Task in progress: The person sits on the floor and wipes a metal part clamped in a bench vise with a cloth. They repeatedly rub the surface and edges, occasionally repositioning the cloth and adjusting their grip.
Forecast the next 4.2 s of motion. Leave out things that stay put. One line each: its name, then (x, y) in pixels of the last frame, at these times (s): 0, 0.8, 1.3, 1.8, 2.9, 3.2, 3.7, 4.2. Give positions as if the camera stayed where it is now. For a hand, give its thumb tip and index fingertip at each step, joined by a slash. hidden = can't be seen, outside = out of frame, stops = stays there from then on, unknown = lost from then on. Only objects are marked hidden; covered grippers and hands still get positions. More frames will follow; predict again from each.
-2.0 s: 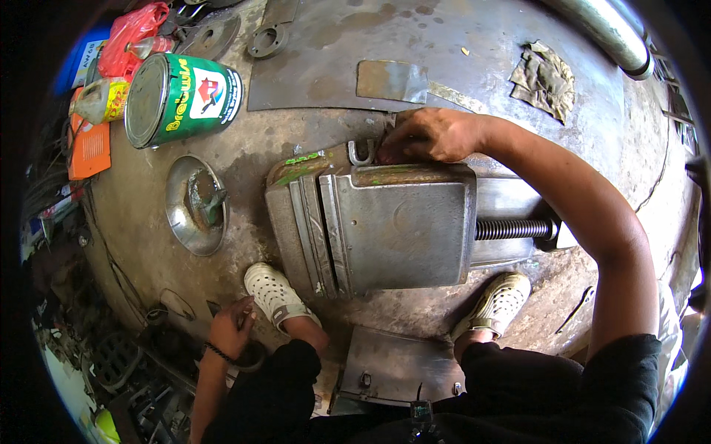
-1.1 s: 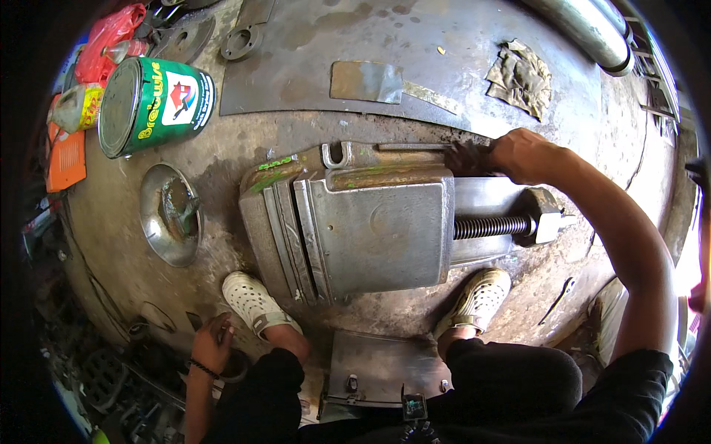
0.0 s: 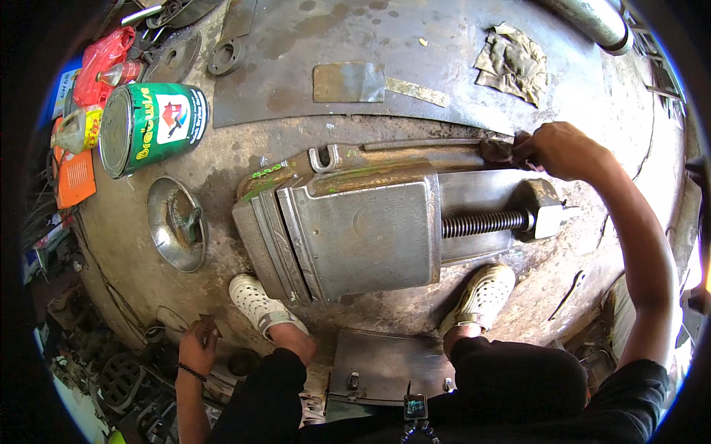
maroon cloth: (522, 151) (376, 154) (511, 156) (399, 150) (486, 155) (525, 160) (496, 146) (583, 180)
left hand: (213, 330)/(212, 316) (335, 202)/(307, 179) (353, 205)/(320, 179) (381, 195)/(356, 165) (379, 194)/(355, 167) stops
right hand: (535, 154)/(526, 154) (421, 150)/(396, 148) (535, 159)/(526, 156) (437, 145)/(417, 133) (523, 161)/(494, 155) (552, 168)/(551, 165) (537, 155)/(512, 149) (581, 165)/(575, 163)

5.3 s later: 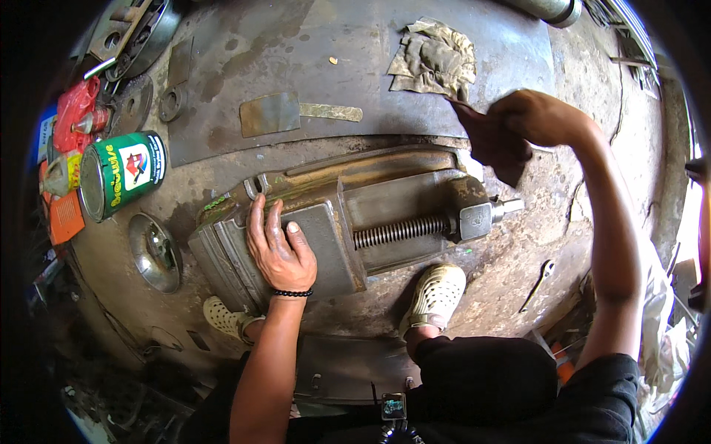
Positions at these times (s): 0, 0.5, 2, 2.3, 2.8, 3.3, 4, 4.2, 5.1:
maroon cloth: (494, 141) (330, 164) (415, 149) (514, 171) (493, 176) (460, 155) (463, 174) (482, 154) (477, 166)
right hand: (502, 126)/(485, 121) (336, 170)/(332, 151) (422, 153)/(413, 144) (512, 173)/(518, 171) (498, 181)/(495, 177) (470, 173)/(462, 163) (478, 178)/(458, 169) (498, 157)/(479, 152) (498, 164)/(487, 166)

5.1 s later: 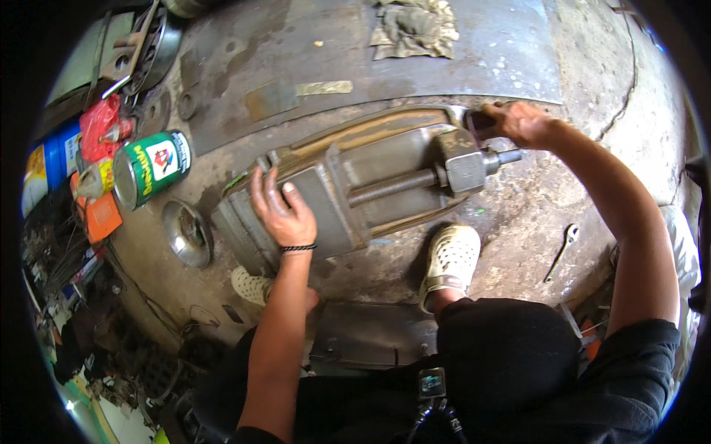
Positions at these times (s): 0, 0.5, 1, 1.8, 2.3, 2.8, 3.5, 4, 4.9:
maroon cloth: (480, 124) (627, 114) (104, 357) (200, 286) (253, 249) (257, 245) (263, 242) (274, 242) (273, 238)
left hand: (287, 183)/(273, 169) (195, 174)/(195, 163) (91, 328)/(73, 245) (198, 288)/(193, 278) (248, 253)/(252, 249) (260, 252)/(261, 244) (273, 253)/(269, 243) (287, 253)/(276, 239) (284, 244)/(273, 232)
right hand: (501, 120)/(492, 124) (630, 115)/(628, 81) unknown

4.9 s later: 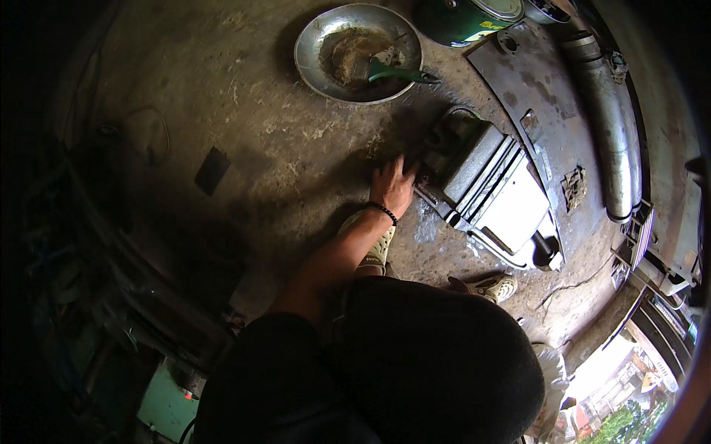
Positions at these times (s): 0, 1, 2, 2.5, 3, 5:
maroon cloth: (409, 166) (413, 167) (414, 159) (415, 161) (410, 185) (412, 181)
left hand: (415, 183)/(417, 164) (420, 185)/(417, 166) (418, 183)/(417, 165) (417, 177)/(408, 169) (405, 203)/(413, 183) (412, 196)/(417, 173)
right hand: (443, 291)/(447, 277) (446, 293)/(451, 279) (445, 297)/(449, 285) (442, 301)/(446, 287) (443, 306)/(447, 293) (447, 303)/(448, 297)

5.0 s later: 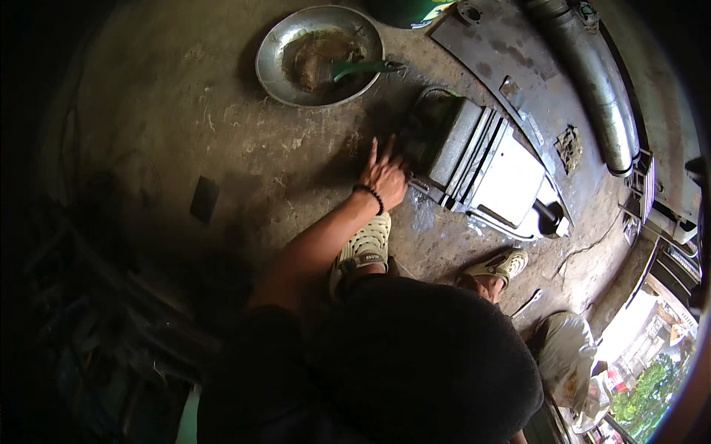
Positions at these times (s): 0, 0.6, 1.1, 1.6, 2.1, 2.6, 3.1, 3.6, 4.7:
maroon cloth: (400, 169) (390, 166) (401, 178) (397, 167) (396, 163) (457, 218) (417, 209) (390, 181) (428, 202)
left hand: (402, 183)/(404, 159) (380, 180)/(387, 161) (392, 186)/(400, 171) (395, 187)/(402, 168) (394, 183)/(397, 165) (452, 224)/(459, 213) (408, 221)/(410, 207) (373, 188)/(390, 169) (329, 161)/(348, 144)
right hand: (457, 285)/(458, 278) (462, 296)/(462, 288) (460, 285)/(461, 274) (451, 290)/(453, 279) (446, 286)/(447, 274) (449, 285)/(458, 268) (429, 229)/(437, 200) (400, 203)/(402, 174) (433, 220)/(431, 204)

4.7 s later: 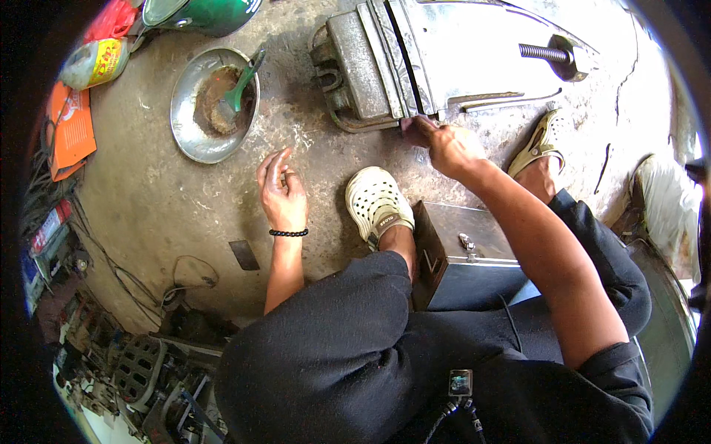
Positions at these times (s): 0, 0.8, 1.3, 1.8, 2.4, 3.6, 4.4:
maroon cloth: (416, 131) (392, 128) (422, 138) (426, 146) (411, 116) (441, 131) (496, 108)
left hand: (285, 174)/(287, 149) (299, 187)/(302, 167) (291, 186)/(293, 170) (311, 189)/(315, 173) (300, 202)/(303, 183) (308, 213)/(312, 196) (316, 214)/(320, 196)
right hand: (433, 146)/(422, 130) (413, 146)/(401, 116) (442, 158)/(435, 127) (433, 151)/(428, 131) (412, 134)/(403, 113) (460, 142)/(455, 119) (482, 125)/(503, 105)

